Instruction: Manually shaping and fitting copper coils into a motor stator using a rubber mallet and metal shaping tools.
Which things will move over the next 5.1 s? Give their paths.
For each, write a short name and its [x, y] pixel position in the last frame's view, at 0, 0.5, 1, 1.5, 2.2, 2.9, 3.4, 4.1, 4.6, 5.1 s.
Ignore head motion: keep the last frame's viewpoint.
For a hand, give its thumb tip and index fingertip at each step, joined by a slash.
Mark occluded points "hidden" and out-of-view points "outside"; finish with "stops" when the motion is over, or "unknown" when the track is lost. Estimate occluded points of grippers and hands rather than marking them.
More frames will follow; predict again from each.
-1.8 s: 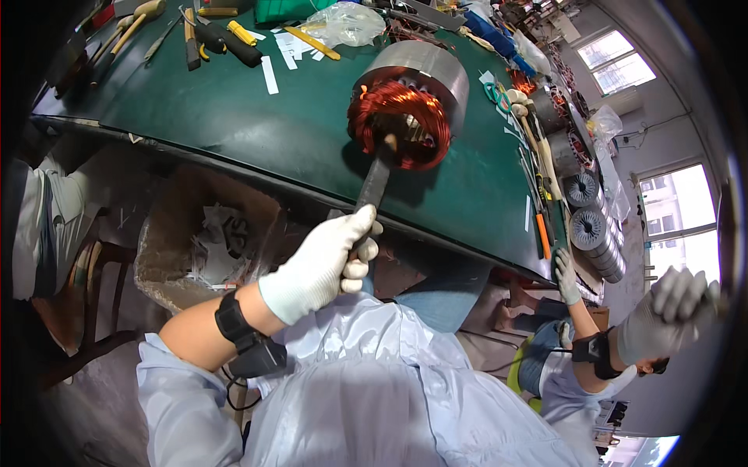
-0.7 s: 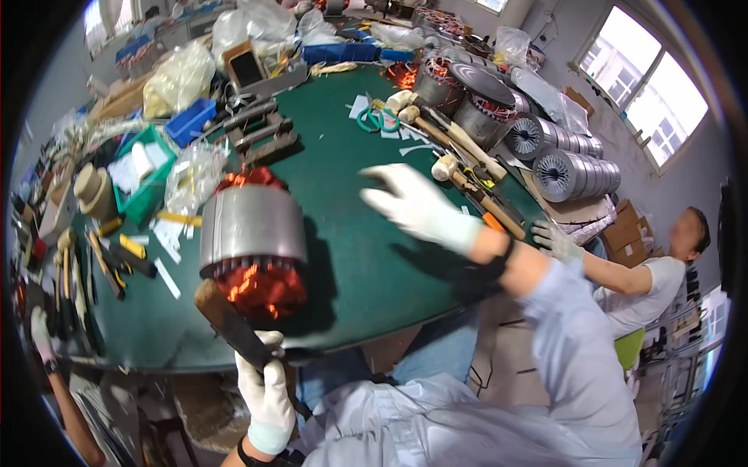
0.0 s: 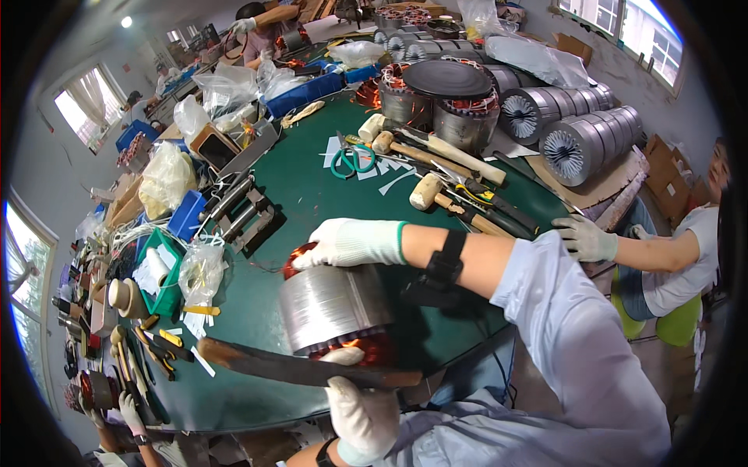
steel motor stator with copper coils: [335, 306] [353, 306] [335, 307] stops
dark flat shaping bar with brown tip: [306, 368] [318, 379] [313, 384] [300, 406] [274, 385] [276, 389] [337, 409] [369, 393] [356, 394] [335, 401]
white rubber mallet with teal handle: [411, 142] [411, 142] [411, 142] [409, 138] [407, 132] [405, 132] [520, 135] [450, 340] [615, 297] hidden
metal hammer with pale wooden handle: [453, 153] [447, 156] [429, 148] [400, 153] [407, 160] [411, 165] stops
left hand: [324, 384]/[348, 352] [352, 401]/[367, 369] [339, 410]/[355, 381] [317, 422]/[344, 402] [290, 404]/[311, 398] [295, 406]/[313, 400] [346, 441]/[354, 429] [376, 406]/[391, 406] [366, 412]/[377, 412] [345, 416]/[361, 418]
right hand: [292, 268]/[323, 266] [478, 181]/[480, 168] [272, 263]/[261, 269] [377, 149]/[365, 149] [431, 144]/[431, 132] [420, 141]/[428, 132] [520, 141]/[486, 171] [497, 393]/[496, 375] [566, 387]/[564, 370] [660, 408]/[641, 385]

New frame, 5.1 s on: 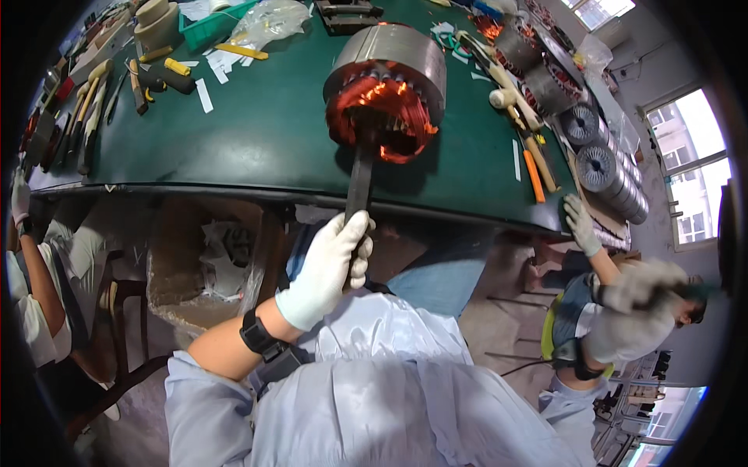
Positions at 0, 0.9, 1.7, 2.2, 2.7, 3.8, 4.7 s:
steel motor stator with copper coils: [386, 88] [386, 88] [386, 88] [386, 88] [310, 121] [370, 83] [399, 80]
dark flat shaping bar with brown tip: [360, 189] [306, 179] [313, 204] [276, 90] outside [321, 77] [217, 164]
white rubber mallet with teal handle: [695, 292] hidden [410, 229] [521, 134] stops
left hand: [363, 210]/[369, 229] [306, 192]/[323, 215] [319, 228]/[325, 252] [280, 112]/[297, 140] [332, 7]/[322, 22] [324, 135]/[312, 75] [259, 194]/[260, 187]
right hand: [672, 295]/[660, 269] [656, 269]/[659, 232] [438, 255]/[442, 237] [394, 42]/[389, 47] [358, 143]/[351, 123] [410, 171]/[412, 135] [406, 241]/[394, 201]

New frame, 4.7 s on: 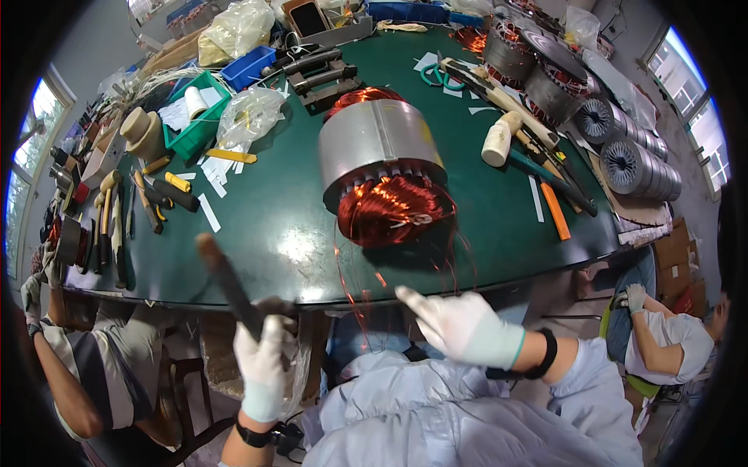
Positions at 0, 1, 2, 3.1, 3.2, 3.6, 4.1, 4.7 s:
dark flat shaping bar with brown tip: [234, 294] [451, 268] [418, 285] [389, 280] [382, 278] [389, 287] [298, 270] [376, 198]
white rubber mallet with teal handle: [532, 169] [532, 169] [532, 169] [462, 258] [571, 212] [474, 267] [532, 155] [524, 122]
left hand: [277, 315]/[278, 303] [409, 281]/[415, 251] [378, 289]/[395, 258] [412, 297]/[417, 305] [410, 295]/[411, 303] [403, 320]/[413, 326] [314, 328]/[337, 300] [404, 239]/[400, 232]
right hand: [426, 323]/[406, 289] [536, 278]/[518, 264] [479, 254]/[462, 243] [519, 316]/[516, 297] [589, 310]/[584, 288] [512, 315]/[509, 305] [550, 181]/[555, 153] [371, 113]/[360, 128]

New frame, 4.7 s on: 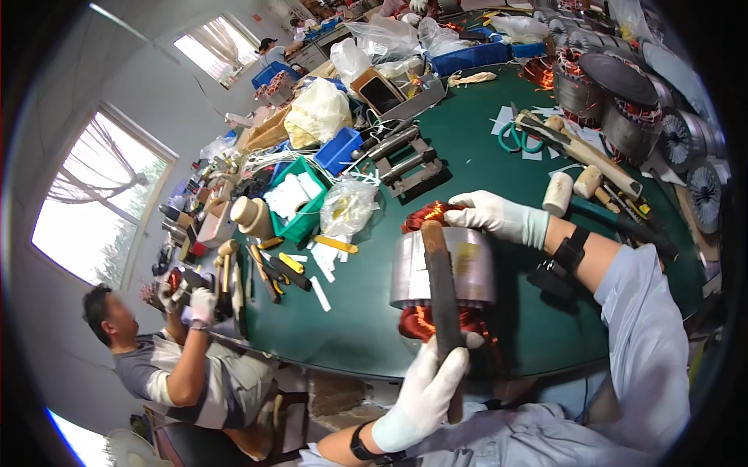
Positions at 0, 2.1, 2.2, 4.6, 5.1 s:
steel motor stator with copper coils: [444, 271] [487, 284] stops
dark flat shaping bar with brown tip: [444, 309] [484, 372] [481, 368] [413, 363] [268, 409]
white rubber mallet with teal handle: [590, 212] [567, 358] [653, 317] hidden [614, 217]
left hand: [458, 351]/[466, 334] [493, 389]/[500, 396] [491, 392]/[497, 398] [417, 384]/[432, 385] [302, 424]/[326, 407]
right hand: [446, 215]/[442, 222] [614, 397]/[632, 375] [659, 414]/[675, 383] outside/[595, 457] [586, 280]/[586, 265]

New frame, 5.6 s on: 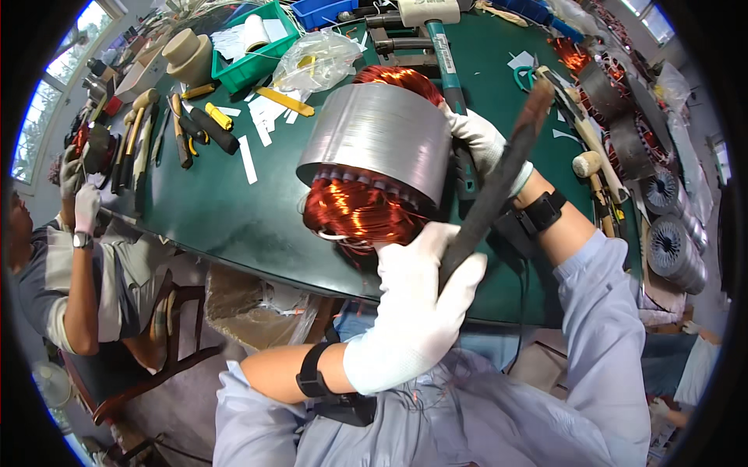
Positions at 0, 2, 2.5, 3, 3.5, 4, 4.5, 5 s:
steel motor stator with copper coils: [376, 154] [544, 241] stops
dark flat shaping bar with brown tip: [491, 198] [472, 313] [467, 313] [471, 320] [480, 313] [469, 318] [456, 317] [430, 306]
white rubber mallet with teal handle: [449, 76] [528, 323] [543, 335] [534, 326] [535, 333] [526, 350] [527, 366] [493, 343]
left hand: [473, 266]/[458, 240] [473, 335]/[471, 343] [472, 328]/[467, 345] [477, 330]/[476, 347] [476, 323]/[472, 341] [469, 340]/[464, 352] [463, 331]/[458, 347] [428, 319]/[434, 340]
right hand: [441, 119]/[430, 125] [533, 368]/[543, 356] [553, 383]/[565, 369] [552, 367]/[565, 353] [551, 375]/[564, 363] [531, 386]/[537, 376] [558, 389]/[559, 377] [516, 373]/[531, 360]

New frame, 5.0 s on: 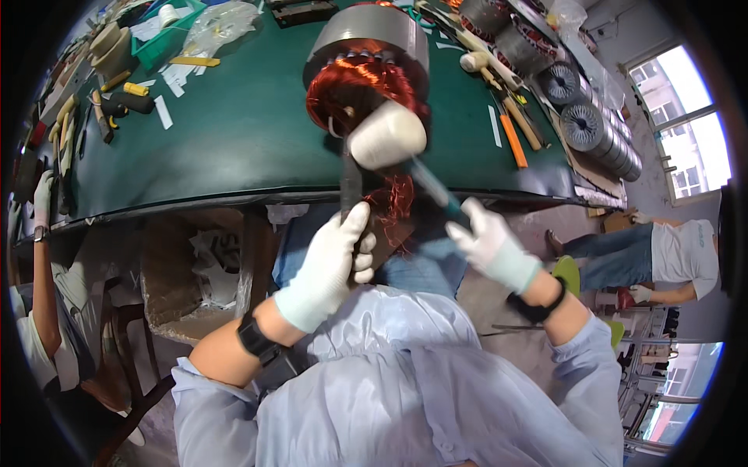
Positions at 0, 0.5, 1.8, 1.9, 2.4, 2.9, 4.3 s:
steel motor stator with copper coils: [368, 68] [368, 68] [368, 68] [368, 68] [368, 68] [368, 68] [205, 67]
dark flat shaping bar with brown tip: [351, 189] [337, 181] [483, 84] [492, 120] stops
white rubber mallet with teal handle: [423, 177] [400, 171] [444, 50] [419, 67] stops
left hand: [352, 198]/[368, 224] [329, 195]/[339, 213] [245, 158]/[186, 127] [237, 188]/[209, 176] [222, 219]/[240, 216] [269, 209]/[295, 231] [167, 112]/[175, 99]
right hand: [471, 238]/[480, 225] [451, 241]/[444, 225] [456, 97]/[448, 74] [375, 121]/[371, 104] [258, 169]/[242, 203] [301, 198]/[252, 173] [460, 162]/[457, 156]

